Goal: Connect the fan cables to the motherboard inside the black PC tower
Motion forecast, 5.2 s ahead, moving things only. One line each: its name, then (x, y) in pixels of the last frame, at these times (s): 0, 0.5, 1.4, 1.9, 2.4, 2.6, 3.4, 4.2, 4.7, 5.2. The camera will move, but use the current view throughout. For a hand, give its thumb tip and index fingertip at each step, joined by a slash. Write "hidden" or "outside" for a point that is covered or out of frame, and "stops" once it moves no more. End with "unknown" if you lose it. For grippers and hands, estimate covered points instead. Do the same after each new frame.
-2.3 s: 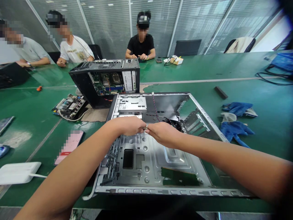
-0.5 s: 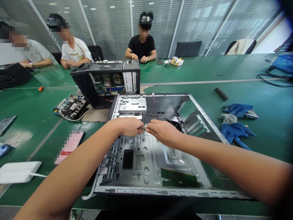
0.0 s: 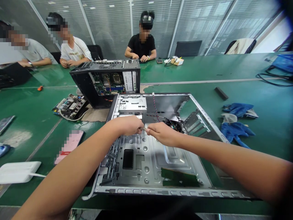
right hand: (146, 130)/(150, 137) (146, 130)/(148, 138) (148, 138)/(149, 131) unknown

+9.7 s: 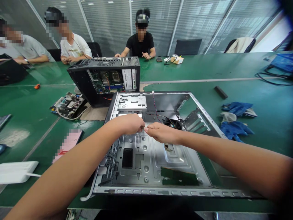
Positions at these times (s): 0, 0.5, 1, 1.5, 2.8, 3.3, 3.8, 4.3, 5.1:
right hand: (144, 129)/(154, 135) (146, 132)/(149, 132) (147, 132)/(149, 131) (145, 130)/(152, 138) (145, 128)/(151, 135) (146, 130)/(151, 133) (146, 128)/(149, 132) (145, 130)/(149, 133) (146, 129)/(151, 134)

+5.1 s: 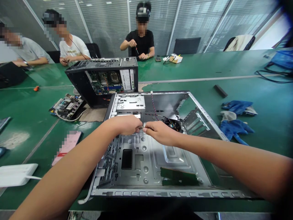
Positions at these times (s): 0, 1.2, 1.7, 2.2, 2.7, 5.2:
open PC case with bare silver interior: (158, 147) (158, 147) (158, 147) (158, 147) (158, 147) (194, 121)
thin wire bundle with white connectors: (143, 127) (143, 127) (142, 128) (145, 131) (146, 142) (170, 122)
left hand: (138, 131)/(136, 133) (138, 131)/(136, 133) (135, 130)/(131, 134) (133, 131)/(133, 135) (133, 143)/(137, 141) (149, 141)/(148, 121)
right hand: (144, 130)/(150, 135) (144, 129)/(150, 136) (144, 132)/(152, 138) (146, 139)/(151, 138) (158, 152)/(152, 146) (218, 148)/(290, 153)

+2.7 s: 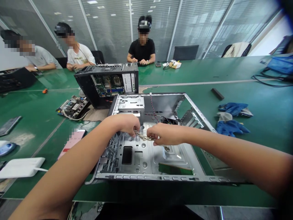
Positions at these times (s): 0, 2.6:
open PC case with bare silver interior: (156, 142) (190, 120)
thin wire bundle with white connectors: (145, 136) (166, 119)
left hand: (133, 137)/(137, 136) (148, 135)/(147, 117)
right hand: (155, 145)/(150, 140) (210, 142)/(273, 145)

